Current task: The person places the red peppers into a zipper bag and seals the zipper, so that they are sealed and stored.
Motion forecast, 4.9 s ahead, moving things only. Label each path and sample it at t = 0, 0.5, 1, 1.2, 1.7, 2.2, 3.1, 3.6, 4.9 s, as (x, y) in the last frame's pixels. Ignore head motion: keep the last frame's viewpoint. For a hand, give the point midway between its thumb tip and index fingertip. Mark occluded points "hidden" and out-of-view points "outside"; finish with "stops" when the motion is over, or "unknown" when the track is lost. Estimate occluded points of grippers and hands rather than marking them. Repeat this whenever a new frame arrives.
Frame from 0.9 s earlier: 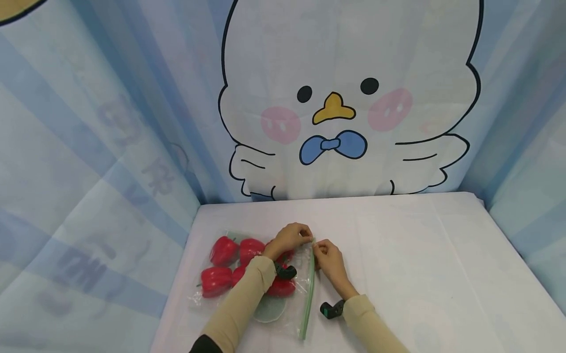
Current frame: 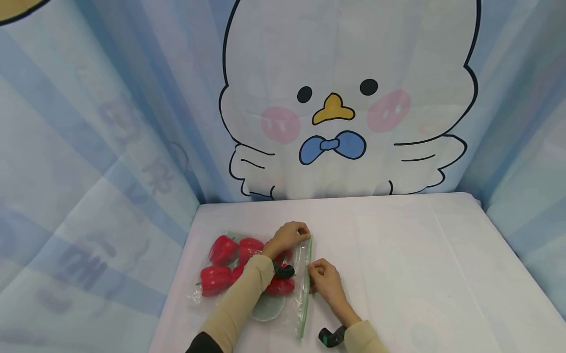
clear zipper bag of red peppers: (255, 281) (255, 282) (254, 282) (255, 282) (255, 282) (255, 282) (255, 280) (256, 278) (306, 264)
left hand: (310, 236) (311, 236) (311, 236) (310, 235) (310, 234) (308, 233) (255, 242) (237, 259) (281, 262)
right hand: (309, 266) (307, 280) (305, 304) (305, 314) (303, 329) (303, 324) (303, 283) (306, 279) (354, 260)

